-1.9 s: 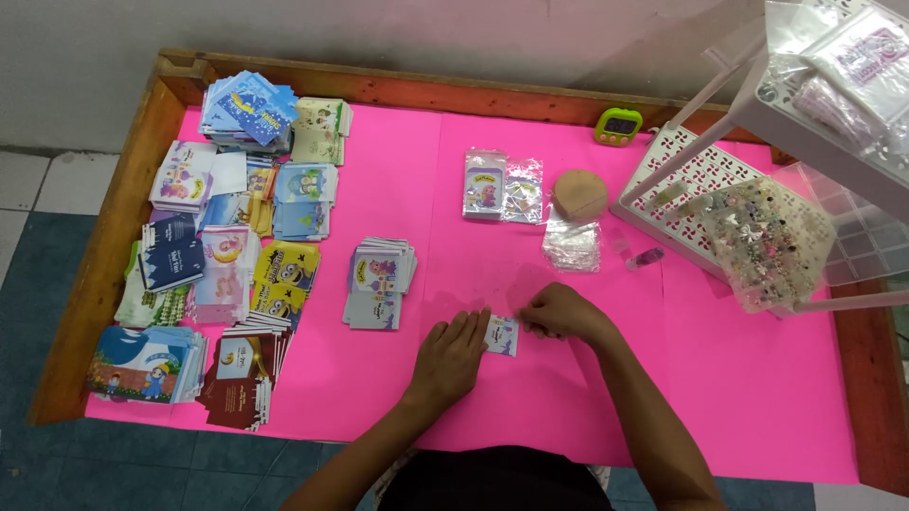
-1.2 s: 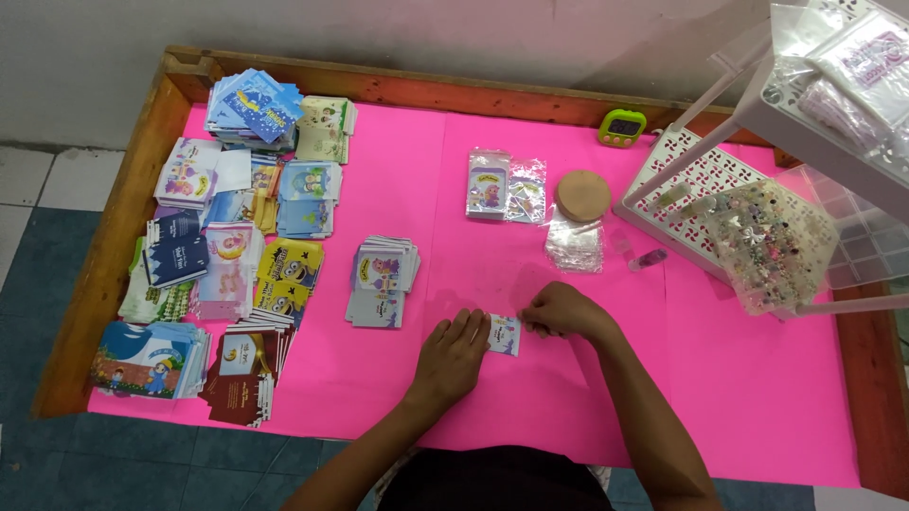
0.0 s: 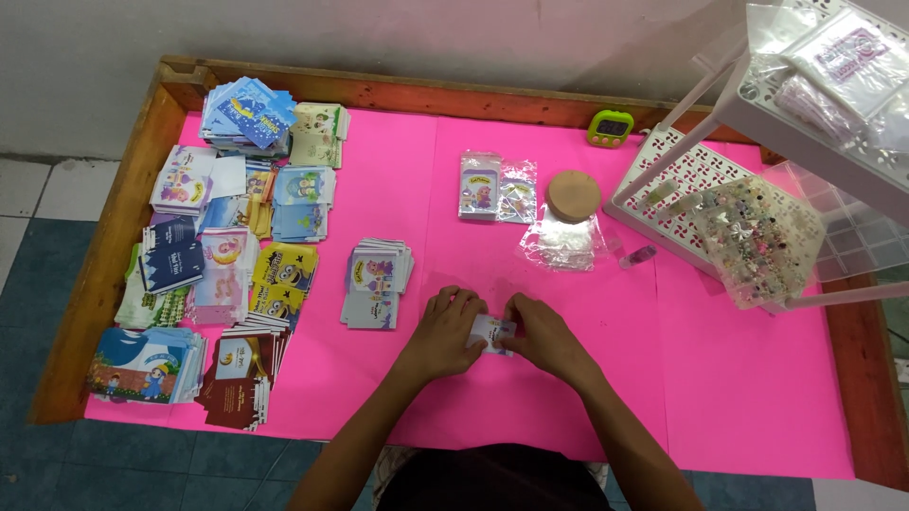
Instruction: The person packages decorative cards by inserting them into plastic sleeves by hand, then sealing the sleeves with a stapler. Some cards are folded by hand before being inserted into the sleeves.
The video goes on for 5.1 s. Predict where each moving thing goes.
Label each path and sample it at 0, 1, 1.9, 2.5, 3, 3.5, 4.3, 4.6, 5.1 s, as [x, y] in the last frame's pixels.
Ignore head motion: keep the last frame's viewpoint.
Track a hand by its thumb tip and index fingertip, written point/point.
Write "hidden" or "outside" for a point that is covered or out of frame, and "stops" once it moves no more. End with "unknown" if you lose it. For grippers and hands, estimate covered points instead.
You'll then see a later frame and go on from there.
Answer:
left hand: [481, 344]/[483, 314] [479, 340]/[478, 325] [468, 347]/[473, 333] [479, 338]/[478, 332] [480, 340]/[479, 331] [477, 340]/[478, 332] [479, 341]/[478, 332] [480, 342]/[481, 323] [486, 341]/[480, 316]
right hand: [501, 346]/[510, 322] [489, 309]/[496, 315] [515, 311]/[523, 319] [497, 315]/[505, 322] [507, 308]/[515, 316] [481, 313]/[490, 322] [484, 316]/[493, 323] [529, 311]/[536, 319] [516, 337]/[524, 344]

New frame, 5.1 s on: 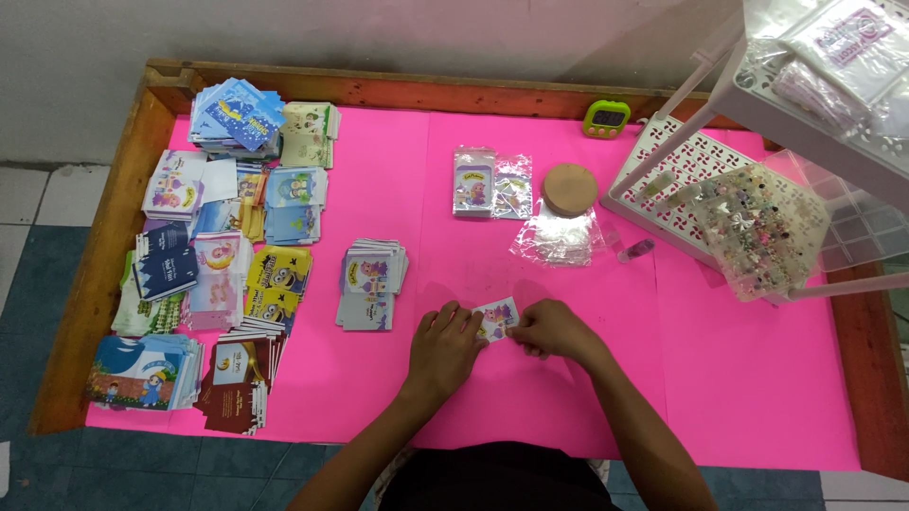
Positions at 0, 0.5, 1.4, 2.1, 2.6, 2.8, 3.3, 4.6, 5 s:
small folded purple cartoon card: [494, 321] [501, 343] [494, 297] [488, 305] [495, 309] [497, 310] [493, 312] [506, 293] [516, 289]
clear plastic sleeve: hidden hidden hidden hidden [552, 248] [557, 248] [474, 288] [450, 270] [451, 269]
left hand: [484, 341]/[478, 316] [485, 352]/[487, 320] [487, 301]/[482, 272] [487, 298]/[485, 286] [494, 300]/[489, 279] [492, 299]/[491, 289] [440, 272]/[481, 282] [462, 279]/[451, 263] [461, 284]/[451, 263]
right hand: [515, 336]/[524, 342] [505, 331]/[502, 308] [506, 297]/[517, 296] [502, 292]/[502, 291] [530, 250]/[538, 237] [534, 245]/[540, 243] [491, 293]/[487, 284] [515, 291]/[519, 278] [526, 292]/[538, 277]

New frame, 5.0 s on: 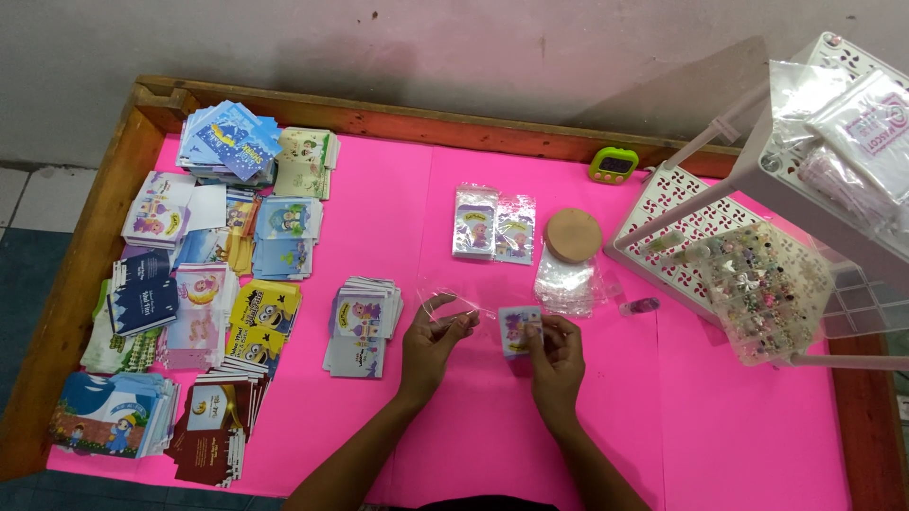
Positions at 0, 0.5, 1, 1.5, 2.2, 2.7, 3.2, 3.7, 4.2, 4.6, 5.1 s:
small folded purple cartoon card: [520, 332] [490, 346] [486, 335] [483, 334] [499, 327] [497, 327] [495, 328] [495, 327] [503, 319] [507, 321] [477, 355]
clear plastic sleeve: [452, 305] [455, 308] [453, 309] [480, 331] [504, 329] [503, 331] [501, 331] [501, 328] [504, 316] [506, 315] [476, 349]
left hand: [462, 323]/[452, 298] [470, 327]/[461, 298] [467, 322]/[456, 295] [493, 341]/[479, 312] [475, 326]/[464, 309] [474, 328]/[465, 309] [466, 321]/[469, 316] [469, 323]/[469, 316] [494, 345]/[484, 336] stops
right hand: [530, 334]/[542, 318] [500, 347]/[505, 327] [502, 345]/[503, 319] [500, 349]/[511, 310] [515, 338]/[520, 320] [520, 343]/[524, 327] [509, 343]/[519, 330] [528, 331]/[526, 341] [514, 333]/[510, 325] [517, 329]/[512, 327] [490, 353]/[481, 351]

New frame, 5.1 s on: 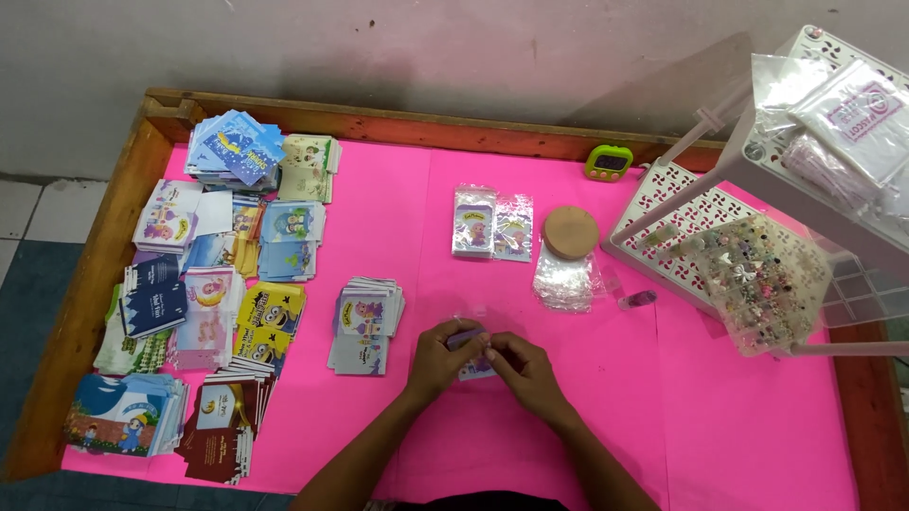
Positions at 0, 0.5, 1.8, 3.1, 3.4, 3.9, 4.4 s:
small folded purple cartoon card: [473, 353] [444, 335] [482, 305] [502, 235] stops
clear plastic sleeve: [473, 348] [443, 332] [480, 301] [503, 229] stops
left hand: [485, 339]/[482, 329] [444, 303]/[443, 306] [473, 328]/[467, 319] [469, 329]/[474, 323] [470, 330]/[476, 323] [471, 332]/[476, 327] [468, 324]/[468, 317]
right hand: [486, 352]/[477, 350] [497, 361]/[493, 370] [526, 326]/[530, 313] [518, 260]/[525, 252] [502, 264]/[511, 243] [500, 256]/[516, 248] [471, 332]/[473, 317]

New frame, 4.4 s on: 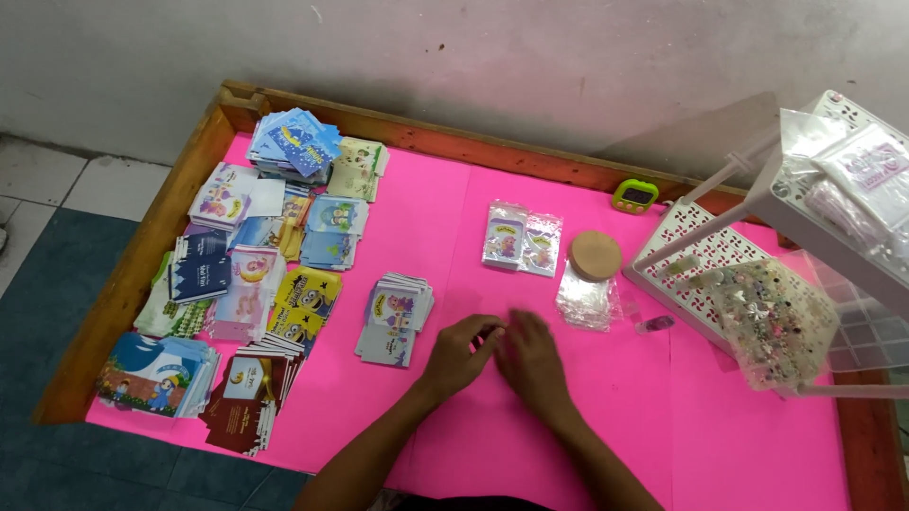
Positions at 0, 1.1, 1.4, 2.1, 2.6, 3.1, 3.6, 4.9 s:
unfolded cartoon card with white back: [388, 325] [384, 323] [389, 321] [506, 380] [507, 377] [509, 379] [502, 386] [510, 350]
left hand: [501, 330]/[500, 324] [410, 321]/[402, 318] [416, 327]/[406, 332] [512, 357]/[501, 357] [510, 348]/[510, 353] [507, 348]/[506, 355] [504, 355]/[501, 361] [501, 351]/[508, 345]
right hand: [498, 341]/[502, 327] [485, 385]/[489, 356] [487, 385]/[490, 355] [561, 350]/[535, 347] [531, 350]/[527, 360] [530, 355]/[518, 359] [520, 369]/[515, 368] [636, 330]/[648, 336]

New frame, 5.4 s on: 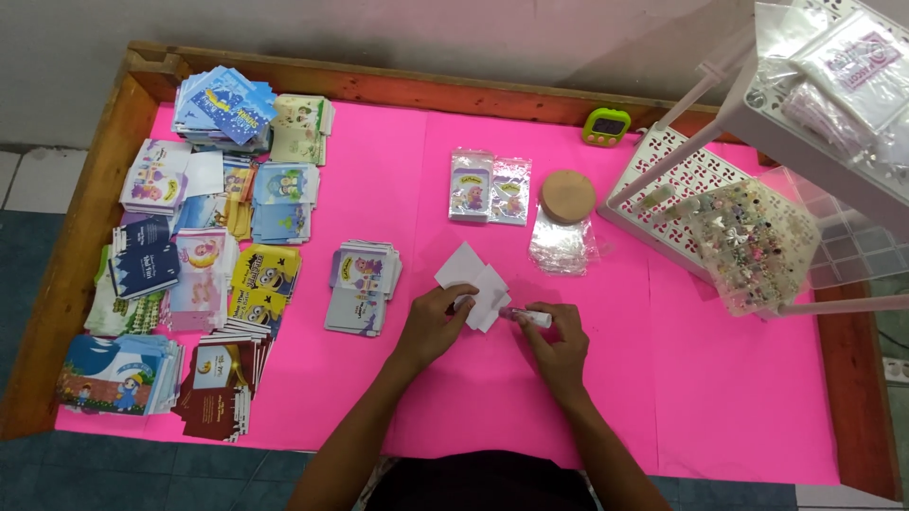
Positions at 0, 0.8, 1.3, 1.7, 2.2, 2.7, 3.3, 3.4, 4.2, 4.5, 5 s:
unfolded cartoon card with white back: [472, 285] [469, 285] [483, 303] [491, 316] [485, 306] [474, 285] [469, 281] [468, 280] [472, 294] [488, 309] [487, 309]
small purple glue stick: [527, 317] [528, 308] [535, 306] [537, 309] [537, 315] [533, 312] [513, 329] [512, 331] [538, 319] stops
left hand: [469, 300]/[475, 290] [475, 311]/[478, 289] [484, 325]/[491, 303] [484, 337]/[496, 318] [481, 332]/[491, 311] [479, 311]/[481, 287] [473, 307]/[476, 286] [473, 307]/[474, 286] [477, 304]/[483, 288] [484, 320]/[498, 305] [486, 323]/[498, 303]
right hand: [521, 318]/[529, 310] [521, 312]/[529, 303] [529, 309]/[537, 303] [532, 307]/[536, 305] [532, 310]/[536, 310] [529, 312]/[533, 307] [501, 334]/[508, 322] [500, 335]/[507, 323] [530, 313]/[537, 312] stops

